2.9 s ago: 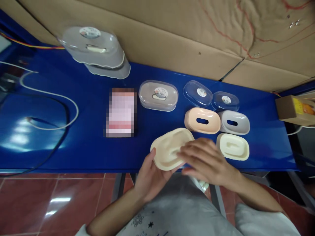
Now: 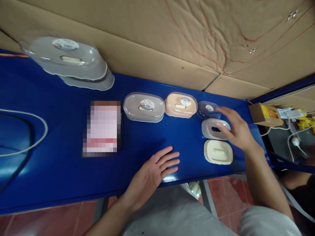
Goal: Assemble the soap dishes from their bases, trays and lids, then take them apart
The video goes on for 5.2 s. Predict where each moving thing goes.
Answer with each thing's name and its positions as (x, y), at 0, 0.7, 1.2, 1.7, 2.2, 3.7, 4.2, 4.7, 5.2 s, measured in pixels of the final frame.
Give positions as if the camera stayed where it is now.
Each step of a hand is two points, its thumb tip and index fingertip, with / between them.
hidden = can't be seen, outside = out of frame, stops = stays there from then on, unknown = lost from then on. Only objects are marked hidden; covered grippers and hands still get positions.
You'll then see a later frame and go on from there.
small cream soap dish base: (219, 152) (178, 162) (176, 160) (173, 157) hidden hidden hidden hidden hidden
small gray slotted tray: (216, 129) (216, 129) (183, 157) (174, 156) (178, 154) (202, 141) (209, 118) stops
small clear lid with sticker: (209, 109) (209, 109) (209, 109) (208, 110) (179, 152) (204, 139) (211, 115) stops
large clear lid with sticker: (144, 106) (144, 106) (144, 106) (144, 106) (144, 106) (144, 106) (144, 106) (149, 122) (165, 143)
large gray slotted tray: (144, 108) (144, 108) (144, 108) (144, 108) (144, 108) (144, 108) (144, 108) (148, 124) (163, 146)
left hand: (155, 151)/(173, 148) (164, 157)/(174, 152) (165, 149)/(178, 150) (160, 154)/(165, 144) (154, 147)/(170, 146) (161, 156)/(169, 142) (165, 159)/(174, 154) (157, 154)/(166, 149) (152, 176)/(137, 158)
right hand: (215, 127)/(215, 113) (201, 157)/(199, 142) (188, 174)/(181, 166) (208, 119)/(212, 101) (189, 170)/(189, 138) (203, 153)/(210, 134) (188, 133)/(194, 105) (154, 133)/(149, 112) (171, 161)/(166, 135)

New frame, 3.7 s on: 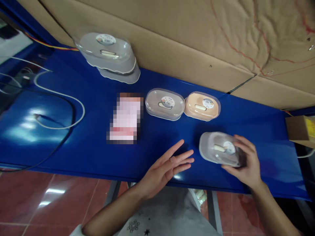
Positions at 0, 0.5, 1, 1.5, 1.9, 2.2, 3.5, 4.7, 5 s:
peach slotted tray: (202, 108) (202, 108) (202, 108) (202, 108) (202, 108) (202, 108) hidden (214, 158) (217, 168)
medium clear lid with sticker: (203, 105) (203, 105) (203, 105) (203, 105) (203, 105) (203, 105) (203, 105) (218, 157) (221, 167)
small gray slotted tray: (220, 149) (234, 126) stops
small clear lid with sticker: (222, 147) (236, 123) stops
large clear lid with sticker: (165, 103) (165, 103) (167, 119) (181, 144) (175, 158) (179, 152) (170, 97) (167, 101) (167, 101)
large gray slotted tray: (164, 106) (164, 106) (166, 121) (177, 146) (172, 162) (173, 162) (171, 132) stops
large cream soap dish base: hidden hidden hidden (176, 148) (170, 166) (165, 176) (170, 166) (168, 162) (168, 162)
left hand: (175, 156)/(184, 143) (179, 160)/(188, 156) (171, 153)/(181, 150) (163, 173)/(153, 153) (166, 185)/(148, 150) (162, 184)/(149, 151) (163, 181)/(169, 177) (185, 189)/(196, 185) (197, 193)/(201, 184)
right hand: (218, 162)/(231, 143) (205, 137)/(219, 108) (170, 131)/(169, 109) (183, 163)/(183, 135) (181, 180)/(177, 148) (183, 177)/(181, 142) (173, 112)/(169, 93) (215, 175)/(213, 144) (218, 184)/(215, 155)

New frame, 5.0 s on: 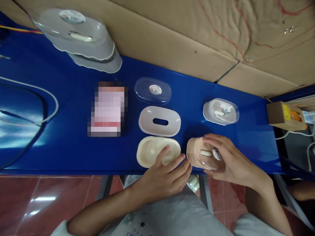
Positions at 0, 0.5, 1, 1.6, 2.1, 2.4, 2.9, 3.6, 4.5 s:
peach slotted tray: (206, 154) (207, 119) (192, 125) (196, 125) stops
medium clear lid with sticker: (209, 153) (211, 118) (195, 122) (189, 94) stops
small gray slotted tray: (220, 112) (220, 112) (220, 112) (220, 112) (218, 114) (232, 137) (238, 156) (234, 128) (227, 127)
small clear lid with sticker: (223, 109) (223, 109) (223, 109) (223, 109) (221, 113) (236, 136) (243, 155) (239, 126) (220, 100)
left hand: (187, 178)/(191, 170) (187, 175)/(193, 164) (186, 172)/(189, 167) (177, 171)/(182, 167) (178, 174)/(183, 170) (206, 185)/(213, 177) (217, 177)/(223, 171) (211, 173)/(216, 167) (167, 174)/(179, 171)
right hand: (207, 168)/(203, 142) (204, 134)/(203, 105) (193, 138)/(185, 114) (186, 108)/(180, 81) (218, 127)/(219, 101) (230, 150)/(232, 121) (236, 167)/(236, 137) (231, 142)/(231, 114) (216, 112)/(212, 88)

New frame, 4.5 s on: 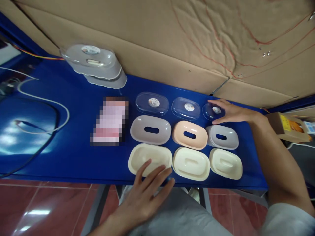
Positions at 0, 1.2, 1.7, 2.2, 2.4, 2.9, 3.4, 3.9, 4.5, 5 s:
medium cream soap dish base: (191, 164) (191, 164) (191, 164) (191, 164) (191, 164) (191, 164) (191, 164) (191, 164) (190, 164) (174, 160)
large clear lid with sticker: (152, 104) (152, 104) (152, 104) (152, 104) (152, 104) (147, 135) (149, 151) (151, 109) (150, 104) (150, 104)
large gray slotted tray: (151, 130) (151, 126) (141, 156) (141, 156) (147, 157) (147, 152) (148, 152) (150, 111) (149, 107) (149, 107)
large cream soap dish base: (150, 160) (137, 171) (142, 157) (143, 156) (147, 158) (148, 152) hidden hidden hidden hidden
left hand: (162, 185)/(173, 182) (111, 172)/(131, 155) (115, 158)/(139, 149) (121, 157)/(139, 147) (123, 158)/(139, 144) (121, 147)/(143, 139) (123, 152)/(147, 143) (129, 156)/(136, 138) (146, 166)/(153, 156) (162, 156)/(167, 153)
right hand: (212, 122)/(207, 100) (151, 144)/(150, 136) (146, 178)/(143, 171) (141, 184)/(140, 170) (149, 133)/(142, 119) (148, 144)/(143, 115) (148, 171)/(144, 142) (153, 127)/(147, 103) (174, 164)/(174, 152) (170, 185)/(165, 176)

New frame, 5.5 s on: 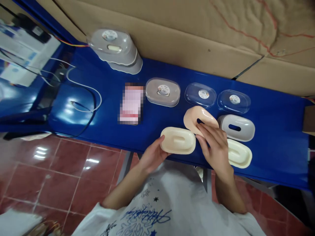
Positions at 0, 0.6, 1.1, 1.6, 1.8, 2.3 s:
peach slotted tray: (201, 122) (177, 136) (183, 136) (186, 132) (184, 133) (182, 134)
medium clear lid with sticker: (200, 95) (200, 95) (199, 96) (188, 132) (185, 133) (184, 138)
left hand: (165, 134)/(172, 133) (163, 130)/(174, 129) (169, 127)/(176, 126) (173, 124)/(182, 124) (173, 126)/(180, 124) (179, 146)/(180, 124)
right hand: (197, 139)/(194, 126) (179, 153)/(168, 144) (196, 109)/(200, 87) (187, 149)/(189, 125) (183, 149)/(185, 126) (187, 145)/(193, 120)

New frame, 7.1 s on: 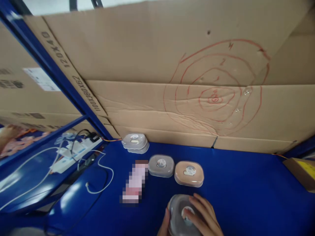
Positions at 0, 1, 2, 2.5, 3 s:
small gray slotted tray: (185, 217) (181, 193) (178, 197) (186, 196) (184, 205)
small clear lid with sticker: (186, 214) (181, 192) (179, 203) (188, 200) (186, 210)
left hand: (169, 204)/(184, 200) (177, 188)/(178, 182) (167, 191)/(172, 191) (173, 190)/(180, 190) (179, 208)/(180, 191)
right hand: outside/(184, 211) (182, 220)/(179, 191) (191, 204)/(188, 181) (200, 195)/(197, 183) (200, 188)/(192, 183)

